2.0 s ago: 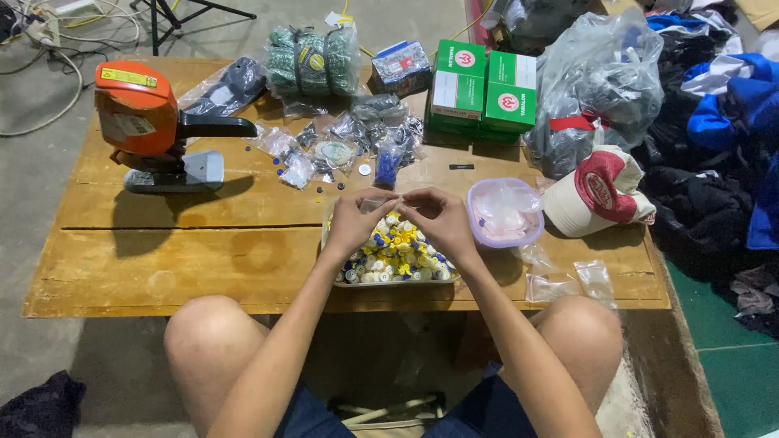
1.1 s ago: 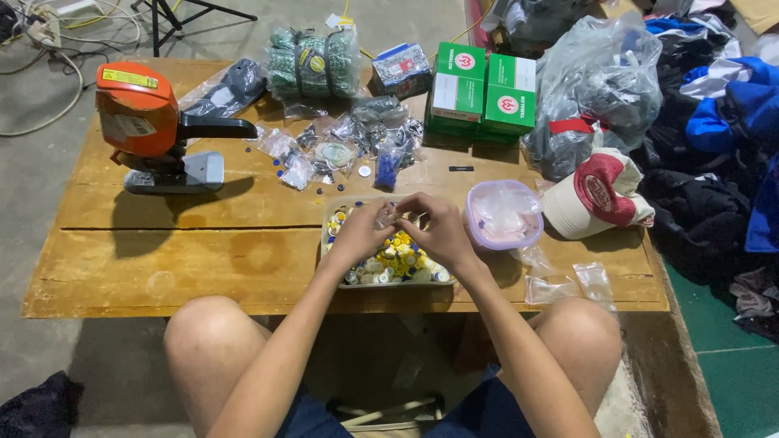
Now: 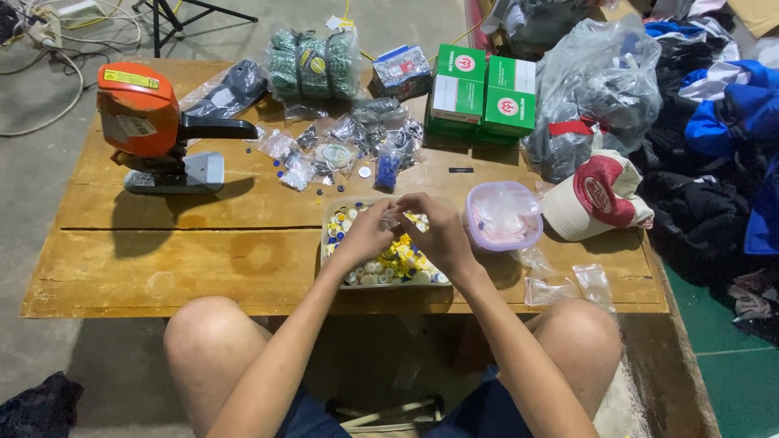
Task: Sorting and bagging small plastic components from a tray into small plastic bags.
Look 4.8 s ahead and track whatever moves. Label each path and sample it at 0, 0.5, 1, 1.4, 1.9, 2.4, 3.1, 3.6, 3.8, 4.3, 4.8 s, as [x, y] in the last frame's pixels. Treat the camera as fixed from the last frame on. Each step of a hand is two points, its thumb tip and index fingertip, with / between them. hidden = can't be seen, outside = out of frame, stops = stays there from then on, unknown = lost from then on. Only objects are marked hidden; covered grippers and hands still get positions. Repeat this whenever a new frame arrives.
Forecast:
left hand: [409, 233]/[403, 217] [394, 235]/[404, 217] [405, 230]/[400, 209] [406, 225]/[398, 202] [398, 232]/[379, 228] [407, 228]/[391, 227] [403, 219]/[389, 207] [410, 215]/[401, 208] [409, 212]/[400, 205] [403, 228]/[398, 208] [402, 220]/[393, 196]
right hand: [398, 216]/[397, 203] [382, 232]/[380, 223] [399, 213]/[402, 213] [406, 200]/[409, 197] [405, 246]/[409, 232] [408, 230]/[411, 228] [407, 217]/[408, 211] [403, 218]/[403, 206] [403, 218]/[402, 208] [408, 212]/[408, 205] [412, 205]/[408, 197]

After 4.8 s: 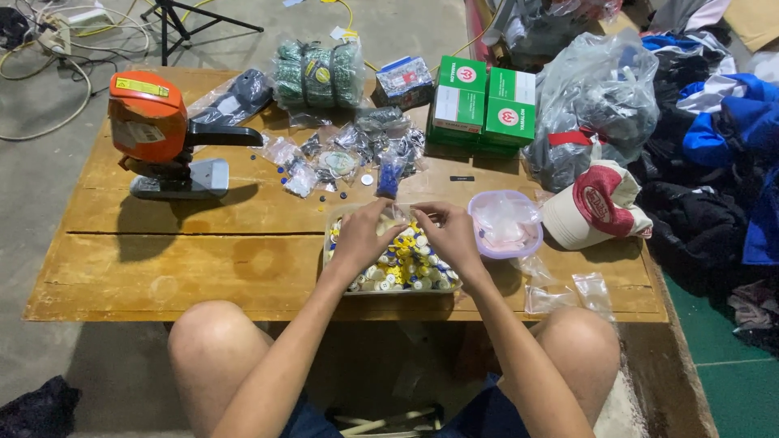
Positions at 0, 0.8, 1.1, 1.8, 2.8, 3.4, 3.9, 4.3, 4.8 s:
small clear plastic bag: [396, 217] [380, 208] [384, 210] [394, 221] [396, 219] [395, 216] [372, 206] [380, 221] [382, 216]
left hand: [404, 227]/[396, 205] [393, 200]/[381, 193] [402, 203]/[388, 200] [411, 229]/[394, 209] [407, 233]/[403, 206] [411, 229]/[404, 201] [384, 195]/[386, 199] [397, 234]/[375, 215] [393, 232]/[376, 217]
right hand: [415, 213]/[411, 205] [402, 251]/[411, 240] [409, 250]/[407, 242] [410, 227]/[410, 224] [414, 214]/[412, 203] [413, 217]/[408, 203] [418, 228]/[417, 221] [400, 243]/[395, 230] [404, 226]/[402, 212]

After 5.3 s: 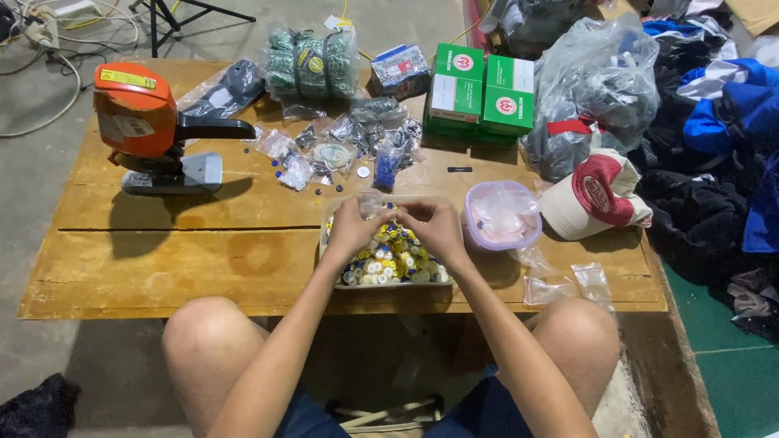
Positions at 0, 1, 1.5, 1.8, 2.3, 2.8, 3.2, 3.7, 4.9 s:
small clear plastic bag: [374, 207] [391, 211] [390, 213] [390, 216] [387, 213] [387, 216] [388, 219] [380, 211] [383, 212]
left hand: [395, 215]/[383, 204] [414, 229]/[401, 214] [401, 227]/[398, 207] [404, 228]/[400, 210] [396, 230]/[403, 213] [402, 227]/[405, 216] [403, 226]/[406, 211] [395, 206]/[379, 207] [399, 220]/[395, 207]
right hand: [398, 215]/[398, 201] [407, 196]/[412, 184] [402, 208]/[402, 197] [392, 213]/[394, 196] [388, 219]/[385, 216] [390, 221]/[389, 219] [396, 216]/[393, 208] [405, 246]/[416, 224] [408, 210]/[403, 196]

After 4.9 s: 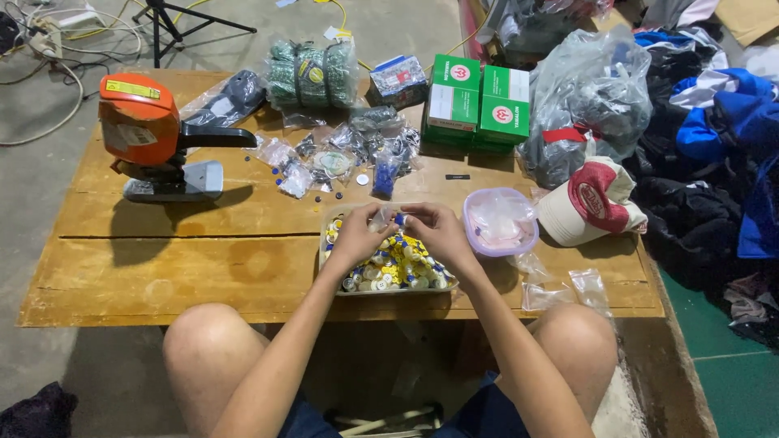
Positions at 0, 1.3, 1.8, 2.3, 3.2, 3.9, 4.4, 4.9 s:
small clear plastic bag: [382, 219] [378, 213] [387, 220] [389, 222] [387, 228] [394, 220] [376, 223] [392, 231]
left hand: [398, 227]/[395, 215] [400, 213]/[397, 206] [407, 229]/[399, 217] [402, 232]/[397, 224] [400, 249]/[398, 230] [402, 240]/[407, 223] [386, 230]/[379, 220] [383, 240]/[394, 223]
right hand: [407, 218]/[402, 203] [399, 218]/[399, 202] [399, 216]/[400, 201] [401, 214]/[401, 201] [399, 233]/[396, 225] [407, 208]/[408, 204] [407, 256]/[411, 249] [410, 240]/[411, 225]

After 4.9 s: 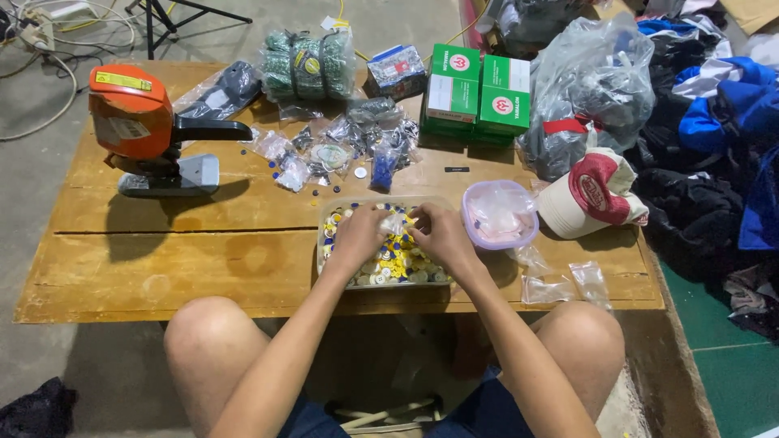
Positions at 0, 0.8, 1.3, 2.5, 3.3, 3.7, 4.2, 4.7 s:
small clear plastic bag: [391, 224] [381, 210] [384, 210] [392, 230] [383, 235] [375, 217] stops
left hand: [381, 233]/[392, 216] [393, 216]/[393, 209] [408, 214]/[402, 208] [390, 250]/[413, 231] [391, 251]/[385, 237] [390, 223]/[386, 214] [386, 218]/[387, 208] [392, 220]/[390, 209]
right hand: [408, 233]/[410, 217] [405, 214]/[401, 203] [409, 201]/[405, 192] [391, 236]/[400, 251] [416, 243]/[416, 234] [402, 225]/[405, 215] [406, 216]/[404, 201] [399, 227]/[403, 210]

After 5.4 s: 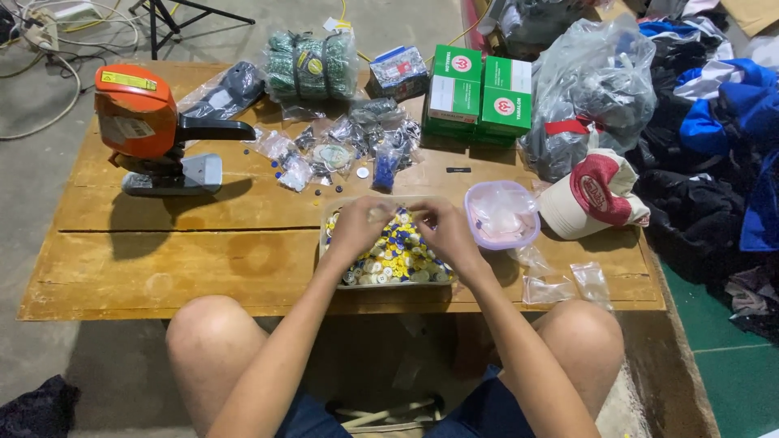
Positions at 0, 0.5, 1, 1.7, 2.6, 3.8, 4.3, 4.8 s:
small clear plastic bag: [380, 214] [389, 222] [391, 217] [387, 218] [386, 212] [379, 226] [375, 241] [384, 224]
left hand: [391, 216]/[393, 207] [393, 226]/[395, 226] [403, 220]/[401, 214] [401, 233]/[401, 219] [404, 217]/[395, 217] [391, 238]/[389, 232] [377, 250]/[381, 234] [399, 230]/[399, 224]
right hand: [414, 223]/[406, 210] [419, 243]/[413, 231] [409, 216]/[406, 204] [393, 217]/[397, 197] [403, 218]/[403, 211] [415, 267]/[405, 259] [406, 260]/[406, 251] [404, 228]/[398, 215]

